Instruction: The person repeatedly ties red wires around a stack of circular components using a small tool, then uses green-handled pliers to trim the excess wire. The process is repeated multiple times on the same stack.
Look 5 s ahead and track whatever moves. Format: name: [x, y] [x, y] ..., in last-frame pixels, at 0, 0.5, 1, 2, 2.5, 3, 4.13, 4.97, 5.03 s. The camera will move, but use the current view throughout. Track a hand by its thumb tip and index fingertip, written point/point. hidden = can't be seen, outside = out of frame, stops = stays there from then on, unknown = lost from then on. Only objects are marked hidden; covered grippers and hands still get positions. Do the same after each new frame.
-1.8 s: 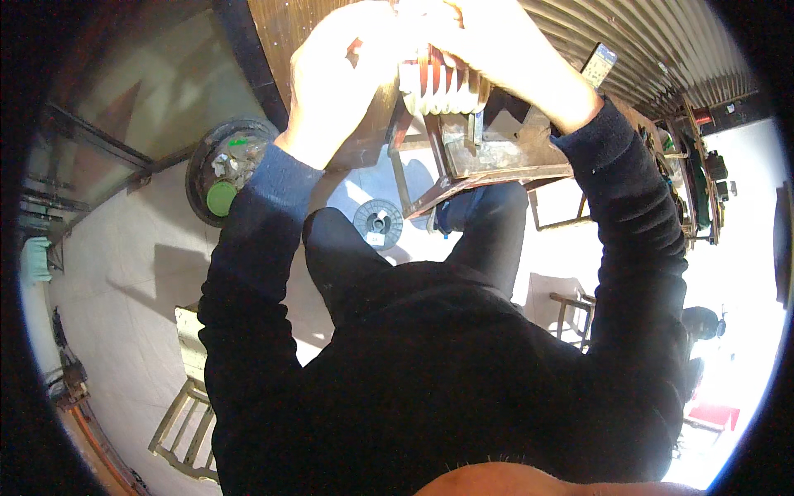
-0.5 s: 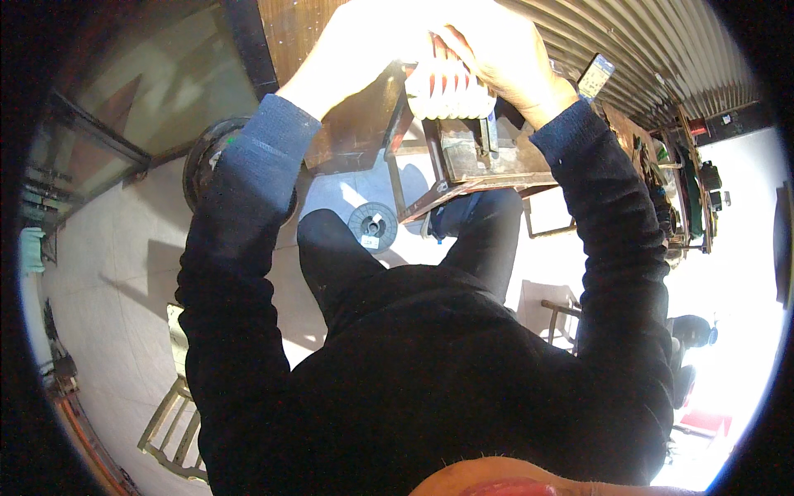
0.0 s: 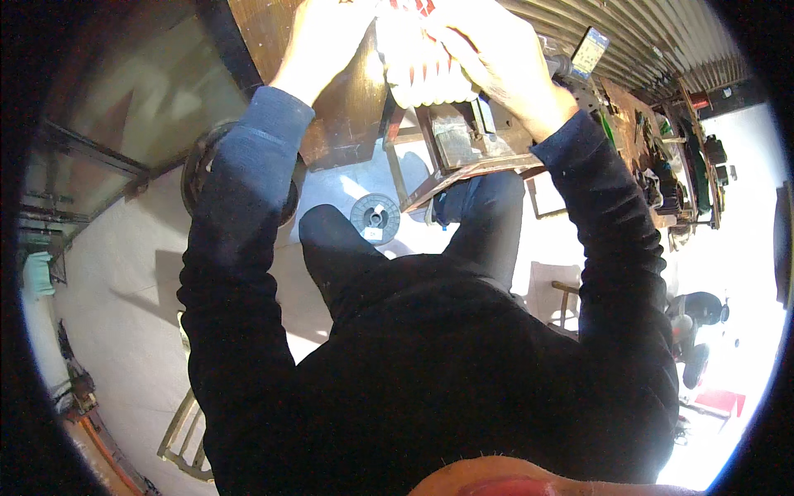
ribbed coil winding form with red wire coils: [424, 56] [416, 55] [407, 48] [393, 65] [389, 68] [403, 77] [379, 66] [381, 76] [380, 75]
left hand: [395, 7]/outside [406, 11]/outside outside [398, 114]/[373, 82] [405, 112]/[382, 77] [421, 112]/[400, 80] [365, 90]/[352, 65] [377, 94]/[369, 73] [378, 95]/[371, 74]
right hand: [451, 37]/[435, 14] [474, 143]/[491, 107] [451, 208]/[448, 194] [460, 198]/[449, 188] [456, 192]/[446, 184] [441, 196]/[429, 187] [477, 186]/[464, 178] [484, 194]/[473, 185] [481, 196]/[471, 186]

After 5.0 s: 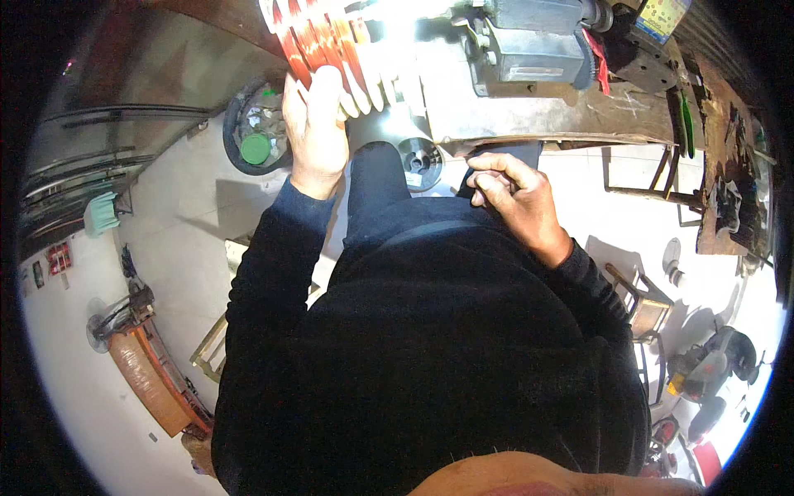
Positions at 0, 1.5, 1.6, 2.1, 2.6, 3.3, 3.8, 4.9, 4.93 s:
ribbed coil winding form with red wire coils: [329, 50] [340, 32] [341, 31] [357, 48] [374, 51] [357, 24] [352, 26] [342, 32] [344, 33]
green-handled pliers: [684, 120] [684, 95] [692, 97] [546, 194] [478, 148] [449, 160] [453, 162] [466, 155] [471, 159]
left hand: [321, 77]/[323, 48] [339, 62]/[345, 40] [340, 64]/[348, 45] [381, 93]/[344, 45] [388, 84]/[360, 41] [380, 81]/[363, 48] [387, 84]/[362, 43] [341, 71]/[354, 57] [352, 75]/[358, 56]
right hand: [480, 179]/[472, 165] [678, 111]/[688, 111] [686, 112]/[695, 115] [549, 228]/[536, 209] [485, 176]/[473, 144] [442, 189]/[434, 171] [450, 179]/[444, 177] [452, 191]/[444, 146] [459, 199]/[448, 157]

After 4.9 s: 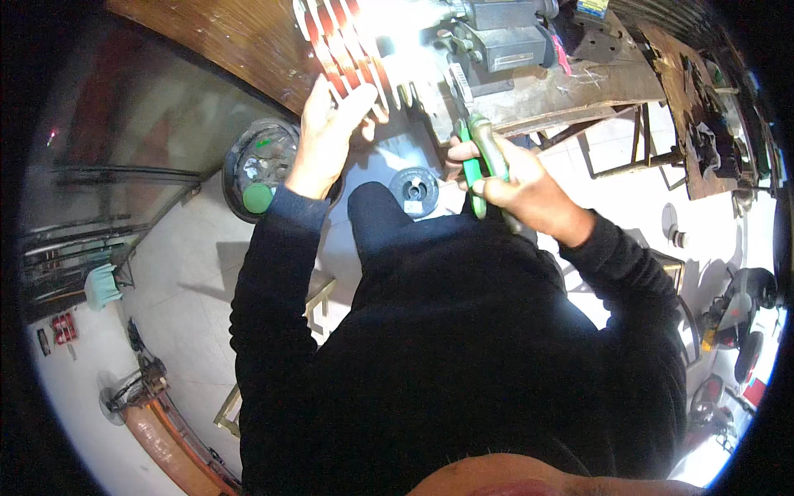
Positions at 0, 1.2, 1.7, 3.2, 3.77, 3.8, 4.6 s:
ribbed coil winding form with red wire coils: [355, 52] [365, 47] [356, 50] [367, 47] [356, 36] [355, 35] [350, 24]
green-handled pliers: [478, 143] [436, 122] [664, 83] hidden hidden hidden hidden
left hand: [367, 85]/[367, 72] [313, 42]/[356, 67] [362, 95]/[370, 75] [359, 88]/[357, 74] [325, 59]/[334, 72] [325, 58]/[334, 70] [293, 26]/[301, 25]
right hand: [476, 179]/[456, 148] [441, 161]/[429, 120] [641, 101]/[646, 96] [462, 51]/[440, 30] [431, 25]/[394, 20] [431, 12]/[387, 1] outside

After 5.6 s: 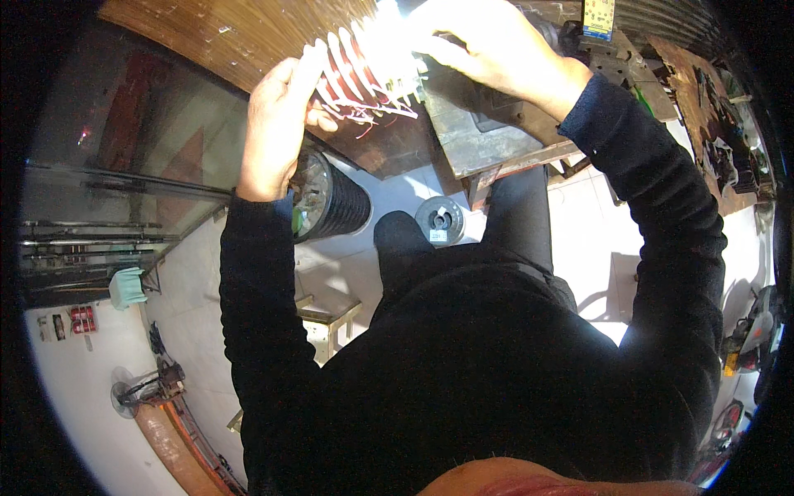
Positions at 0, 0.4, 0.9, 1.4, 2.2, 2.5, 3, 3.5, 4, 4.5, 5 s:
ribbed coil winding form with red wire coils: [366, 68] [368, 68] [366, 70] [366, 74] [373, 73] [379, 68] [382, 74] [398, 60] [383, 69] [375, 73] [368, 72]
left hand: [314, 54]/[326, 75] [321, 63]/[330, 80] [318, 55]/[333, 68] [314, 68]/[331, 64] [329, 80]/[344, 54] [334, 77]/[342, 56] [323, 100]/[331, 81] [362, 106]/[364, 90] [339, 97]/[334, 84] [338, 99]/[338, 92] [312, 94]/[313, 83]
right hand: [421, 40]/[380, 10] [423, 33]/[372, 8] [420, 45]/[383, 14] [418, 40]/[411, 28] [425, 46]/[422, 25] [434, 40]/[429, 22] [431, 39]/[431, 28] outside [444, 37]/[440, 10] [451, 142]/[447, 128] [434, 122]/[428, 98]

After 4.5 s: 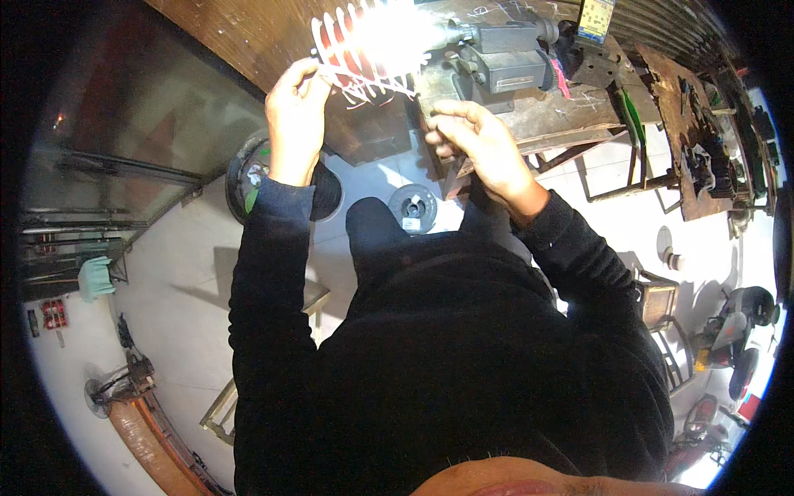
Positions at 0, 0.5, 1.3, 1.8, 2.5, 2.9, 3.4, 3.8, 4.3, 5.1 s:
left hand: [329, 72]/[328, 66] [303, 64]/[304, 54] [312, 56]/[314, 45] [306, 51]/[309, 45] [315, 54]/[320, 48] stops
right hand: [441, 125]/[436, 111] [430, 101]/[424, 77] [430, 26]/[420, 32] [418, 24]/[404, 27] [423, 16]/[404, 14] [427, 7]/[430, 18] [424, 1]/[424, 11] [433, 15]/[429, 18] [424, 18]/[395, 12] [431, 17]/[407, 19]

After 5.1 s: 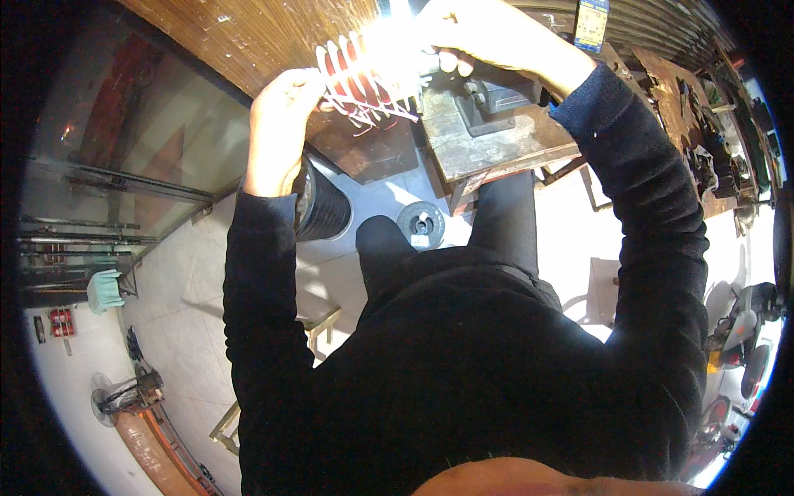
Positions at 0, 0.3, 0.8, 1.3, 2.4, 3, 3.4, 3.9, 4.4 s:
right hand: [428, 43]/[406, 45] [420, 36]/[398, 33] [427, 40]/[388, 25] [417, 41]/[395, 33] [432, 37]/[430, 39] [426, 33]/[425, 43] [419, 49]/[414, 42] [429, 33]/[427, 31] [435, 32]/[430, 30]

